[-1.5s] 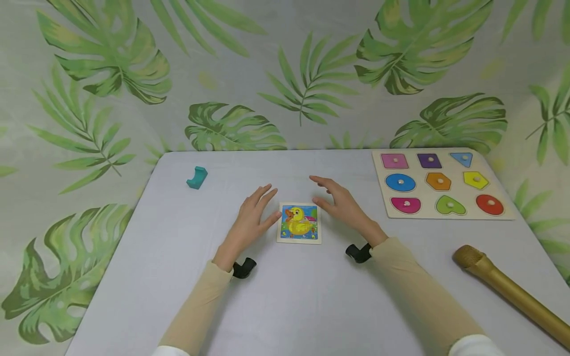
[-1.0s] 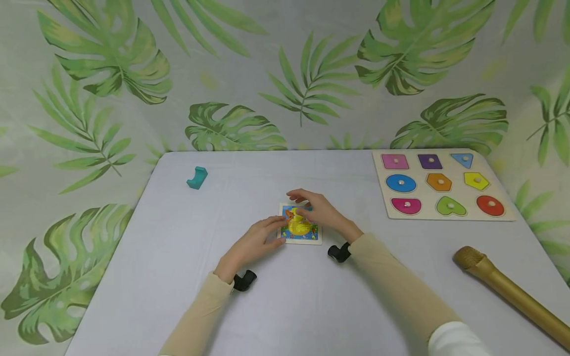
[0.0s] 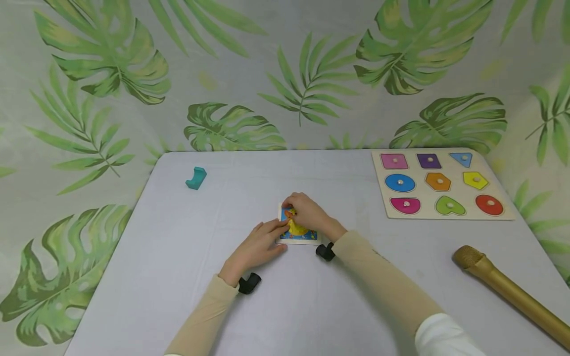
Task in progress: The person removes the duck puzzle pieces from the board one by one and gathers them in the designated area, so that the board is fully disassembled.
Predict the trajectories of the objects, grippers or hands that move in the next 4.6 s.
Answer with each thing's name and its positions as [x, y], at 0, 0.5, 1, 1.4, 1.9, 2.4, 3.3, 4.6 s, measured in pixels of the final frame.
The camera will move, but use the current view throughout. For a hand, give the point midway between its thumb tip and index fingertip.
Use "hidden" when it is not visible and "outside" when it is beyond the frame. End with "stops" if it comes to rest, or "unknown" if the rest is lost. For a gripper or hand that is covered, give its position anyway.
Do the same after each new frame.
blue puzzle piece with orange beak: [288, 213] [287, 213] [287, 212] [287, 211] [285, 211] [314, 203] [332, 205] [333, 205]
right hand: [290, 212] [291, 212] [289, 211] [292, 209] [285, 208] [316, 197] [336, 201] [304, 210]

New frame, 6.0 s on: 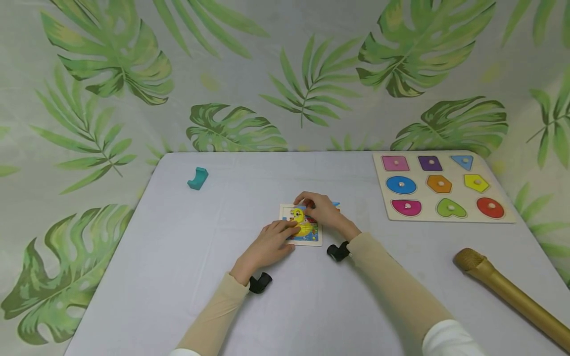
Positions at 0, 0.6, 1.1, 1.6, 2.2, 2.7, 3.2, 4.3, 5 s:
duck head puzzle piece: [299, 212] [334, 202] [348, 207] stops
blue puzzle piece with green tree: [312, 213] [312, 213] [312, 213] [312, 213] [312, 213] [312, 213] [314, 214] [313, 211] [360, 208]
right hand: [303, 207] [338, 197] [351, 202] [351, 204] [351, 204] [346, 205] [315, 217] [317, 207] [364, 203]

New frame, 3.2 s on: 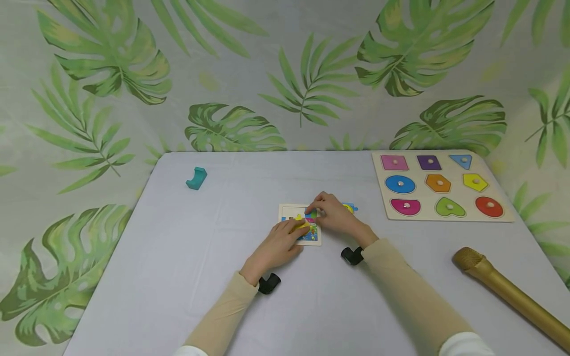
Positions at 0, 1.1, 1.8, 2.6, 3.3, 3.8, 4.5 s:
blue puzzle piece with green tree: [313, 214] [312, 211] [360, 208] stops
right hand: [314, 216] [316, 207] [363, 203] [364, 205] [320, 217] [315, 221] [315, 218]

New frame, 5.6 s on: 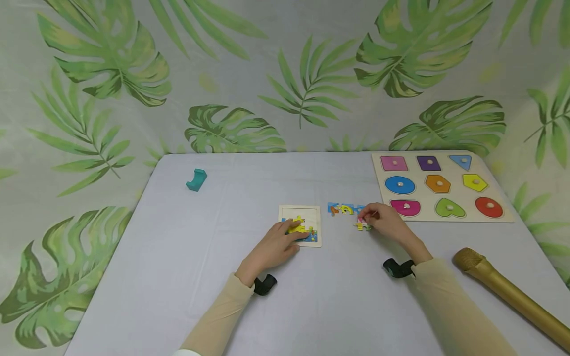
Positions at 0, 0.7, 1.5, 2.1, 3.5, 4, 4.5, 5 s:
yellow duck body puzzle piece: [300, 225] [300, 225] [298, 225] [299, 224] [348, 222] stops
left hand: [307, 239] [306, 239] [300, 241] [301, 241] [301, 240] [301, 240] [293, 241] [290, 241]
right hand: [365, 218] [354, 215] [308, 220] [305, 218] [352, 213] [350, 214] [328, 212] [300, 220]

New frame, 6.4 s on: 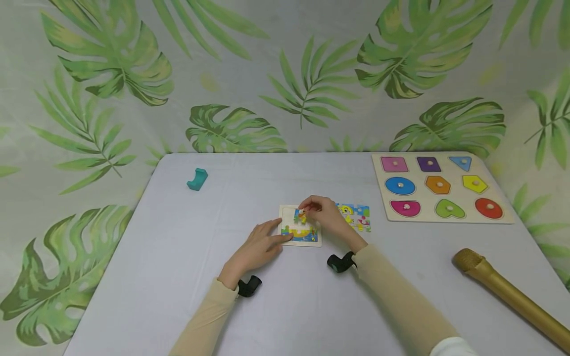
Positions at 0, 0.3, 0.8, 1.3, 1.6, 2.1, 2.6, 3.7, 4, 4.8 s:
blue and yellow duck chest puzzle piece: [300, 217] [324, 217] [332, 220] [331, 222] hidden hidden hidden [333, 221] stops
blue water corner puzzle piece: [312, 236] [312, 236] [312, 236] [312, 236] [312, 236] [313, 236] [314, 235] [354, 240] [365, 242] [365, 242]
left hand: [290, 241] [290, 241] [290, 240] [291, 240] [298, 241] stops
right hand: [307, 211] [330, 211] [338, 214] [337, 217] [329, 222] [316, 233] [315, 230] [358, 228] [368, 231] [368, 231]

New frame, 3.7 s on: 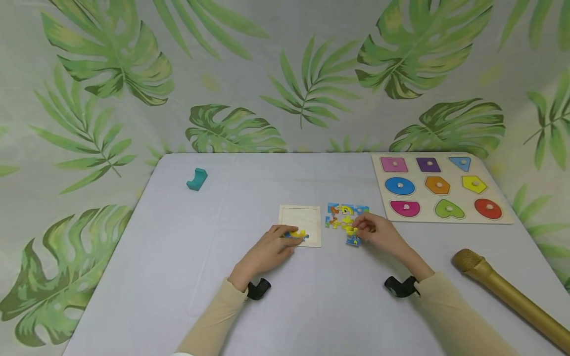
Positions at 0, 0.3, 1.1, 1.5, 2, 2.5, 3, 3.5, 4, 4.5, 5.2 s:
blue water corner puzzle piece: [354, 240] [364, 242] stops
yellow and blue duck belly puzzle piece: [300, 234] [300, 234] [300, 234] [300, 234] [300, 234] [299, 237] [298, 236] [320, 233] [346, 238] [347, 239] hidden
right hand: [357, 228] [368, 231] [367, 231] [330, 230] [309, 229] [305, 232] [303, 230] [324, 225] [350, 230] [350, 232] [309, 227]

